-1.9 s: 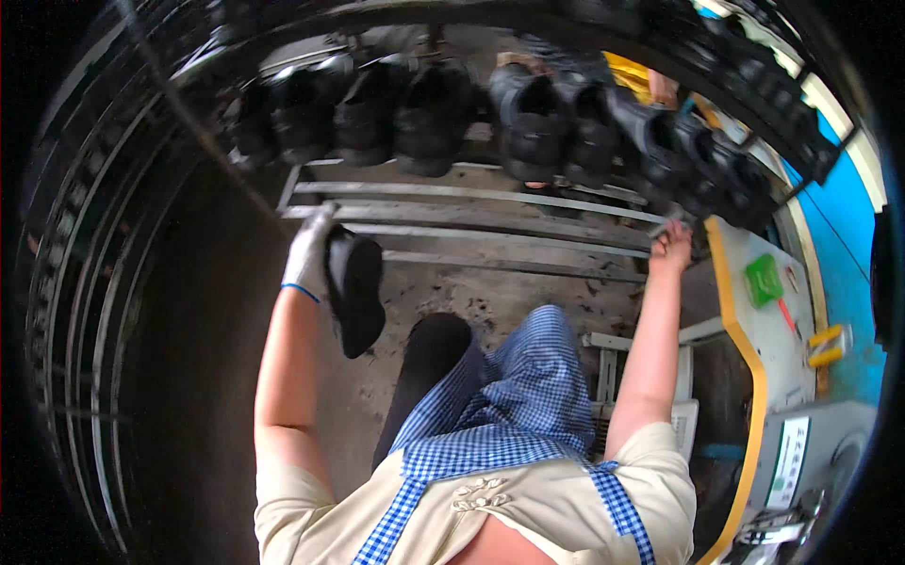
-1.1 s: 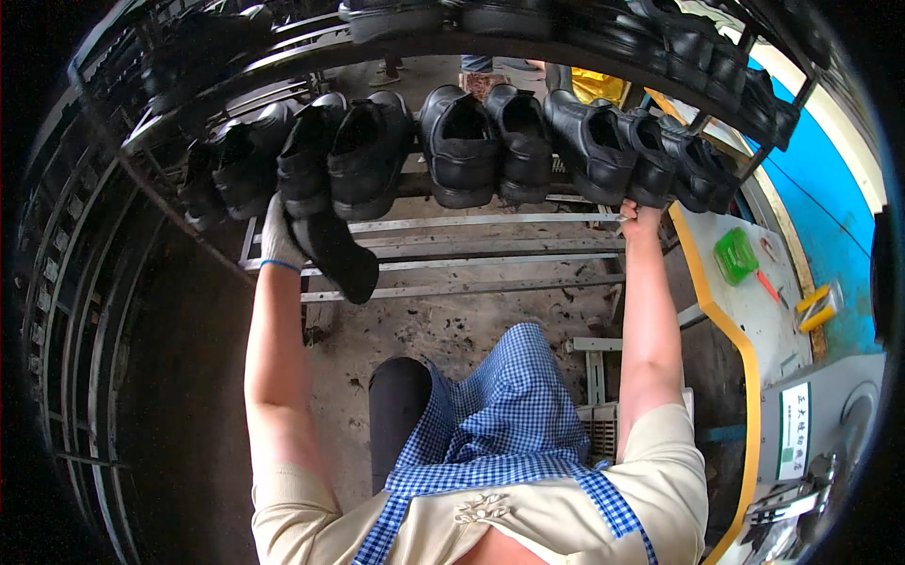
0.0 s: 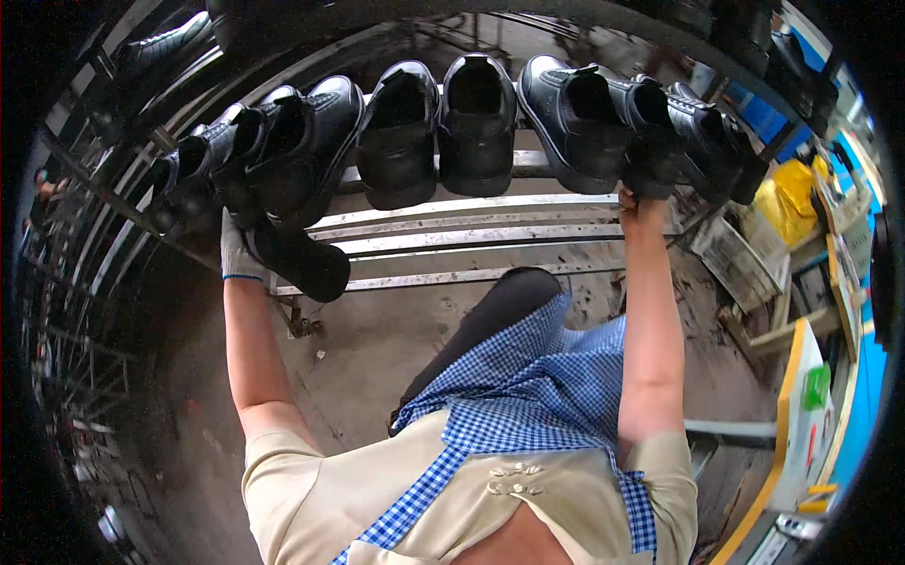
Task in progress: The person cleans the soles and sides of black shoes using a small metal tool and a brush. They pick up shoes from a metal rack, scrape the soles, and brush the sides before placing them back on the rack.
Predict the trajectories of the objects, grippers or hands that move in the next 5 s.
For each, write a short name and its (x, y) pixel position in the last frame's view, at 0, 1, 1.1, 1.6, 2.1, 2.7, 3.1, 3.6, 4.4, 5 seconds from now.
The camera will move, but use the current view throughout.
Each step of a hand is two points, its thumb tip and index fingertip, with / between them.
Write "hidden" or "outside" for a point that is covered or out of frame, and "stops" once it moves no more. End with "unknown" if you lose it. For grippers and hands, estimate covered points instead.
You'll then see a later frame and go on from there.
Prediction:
black leather shoe: (297, 260) (237, 310) (241, 310) (375, 319) (479, 272) (509, 260) (486, 245) (475, 251) stops
small metal scraping knife: (622, 206) (483, 158) (477, 158) hidden hidden (591, 245) (540, 244) (525, 245) stops
wheeled metal shoe rack: (452, 212) (372, 207) (370, 204) stops
left hand: (235, 192)/(257, 177) (176, 269)/(192, 257) (180, 280)/(197, 269) (336, 289)/(340, 291) (474, 273)/(484, 262) (524, 266)/(530, 259) (520, 249)/(517, 238) (519, 255)/(514, 243) (522, 257)/(519, 242) (526, 258)/(521, 242)
right hand: (653, 163)/(643, 159) (494, 103)/(476, 118) (488, 103)/(469, 120) (462, 206)/(448, 209) (510, 277)/(503, 243) (555, 260)/(555, 245) (554, 275)/(547, 237) (541, 284)/(534, 242) (535, 282)/(529, 242) (533, 281)/(529, 242)

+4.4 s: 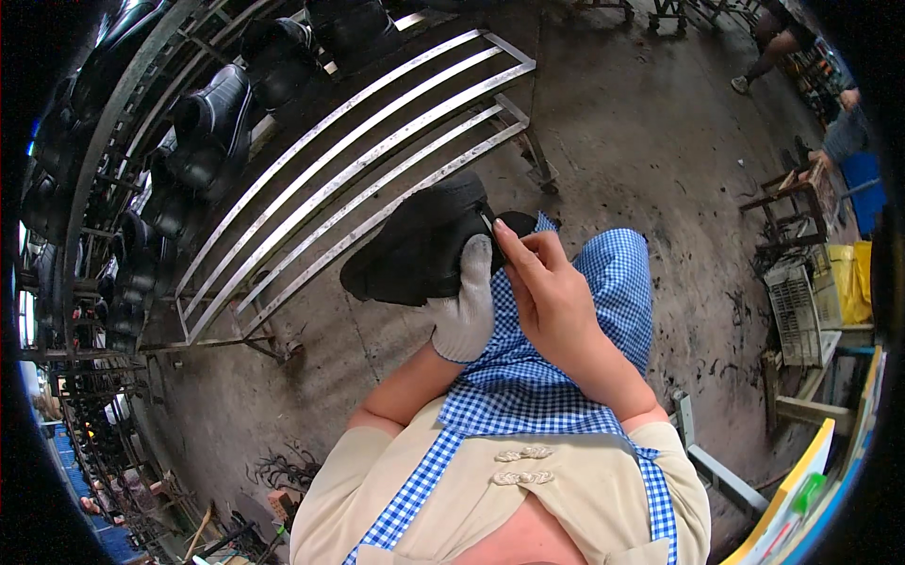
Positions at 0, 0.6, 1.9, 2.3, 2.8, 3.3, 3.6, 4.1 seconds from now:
black leather shoe: (417, 243) (421, 243) (541, 223) (518, 289) (535, 321) (525, 320) stops
small metal scraping knife: (489, 223) (490, 221) hidden (641, 245) (601, 251) (585, 268) (588, 272) (595, 258)
left hand: (488, 247)/(487, 219) (494, 246)/(491, 219) (544, 327)/(532, 261) (544, 264)/(530, 194) (571, 306)/(573, 229) (563, 304)/(560, 229) (558, 304)/(556, 232) (563, 309)/(560, 238)
right hand: (511, 273)/(498, 225) (510, 270)/(500, 221) (607, 283)/(557, 267) (609, 257)/(603, 243) (633, 286)/(618, 249) (629, 300)/(608, 279) (630, 303)/(611, 281) (636, 289)/(615, 263)

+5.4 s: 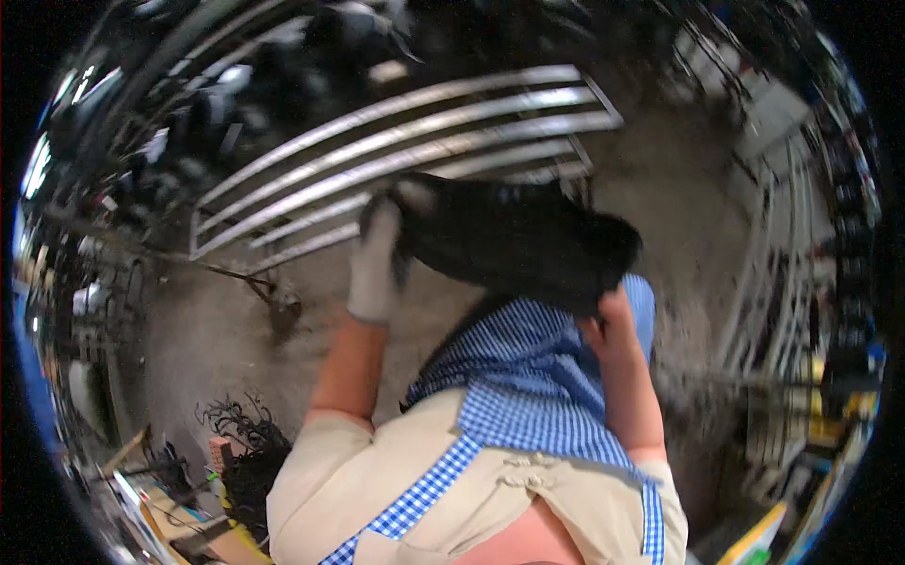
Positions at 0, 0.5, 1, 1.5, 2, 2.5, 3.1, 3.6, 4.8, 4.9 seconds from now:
black leather shoe: (509, 243) (235, 238) (95, 79) (104, 87) stops
small metal scraping knife: hidden hidden (475, 251) (539, 223) (519, 221) (485, 223) (429, 227) (402, 226) (460, 226) (452, 230)
black leather shoe: hidden (132, 28) (132, 28) (132, 28) hidden (370, 265) (388, 236) (359, 248) (394, 276) (379, 284)
left hand: (390, 206)/(404, 184) (292, 310)/(311, 269) (73, 108)/(89, 99) unknown
right hand: (595, 280)/(581, 276) (372, 345)/(329, 298) (425, 278)/(426, 204) (502, 238)/(503, 204) (475, 237)/(472, 212) (408, 259)/(394, 210) (471, 268)/(446, 231) (447, 273)/(412, 233) (443, 248)/(431, 225) (443, 261)/(429, 242)

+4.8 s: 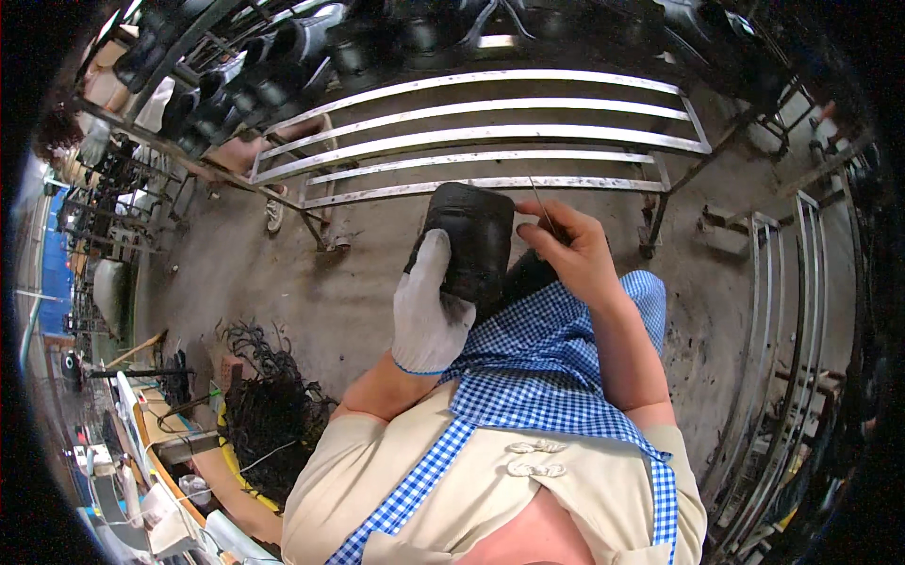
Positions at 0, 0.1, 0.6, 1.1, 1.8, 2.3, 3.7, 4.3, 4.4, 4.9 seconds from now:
small metal scraping knife: (546, 216) (535, 218) (530, 243) (548, 254) (566, 248) (529, 200) hidden (601, 193) (595, 193) hidden
black leather shoe: (464, 247) (448, 252) (211, 52) outside stops
black leather shoe: hidden hidden hidden hidden (137, 42) (99, 153) (446, 195) (431, 255) (429, 255) (384, 173)
left hand: (457, 263)/(463, 231) (453, 280)/(452, 240) (235, 196)/(218, 166) unknown
right hand: (524, 233)/(516, 207) (519, 246)/(509, 223) (522, 260)/(515, 250) (534, 263)/(527, 258) (553, 251)/(547, 247) (510, 217)/(503, 214) (537, 237)/(491, 231) (548, 217)/(538, 192) (537, 229)/(529, 194) (472, 272)/(444, 235)

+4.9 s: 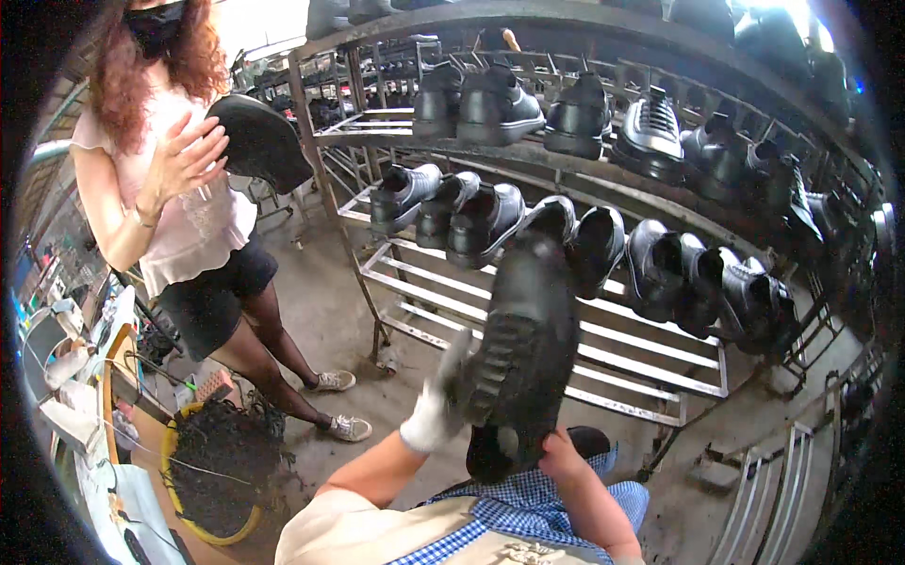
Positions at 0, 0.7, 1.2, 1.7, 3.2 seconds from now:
small metal scraping knife: hidden hidden (620, 457) (660, 473) (669, 539)
black leather shoe: (520, 353) (350, 126) (391, 102) hidden hidden
black leather shoe: (776, 311) (776, 311) (776, 311) (776, 311) (667, 476)
left hand: (455, 353)/(496, 338) (325, 172)/(313, 166) (373, 111)/(335, 109) (359, 109)/(355, 101) (671, 427)/(662, 410)
right hand: (529, 441)/(515, 408) (569, 435)/(588, 401) (619, 461)/(628, 447) (647, 462)/(656, 449) (659, 531)/(671, 531)

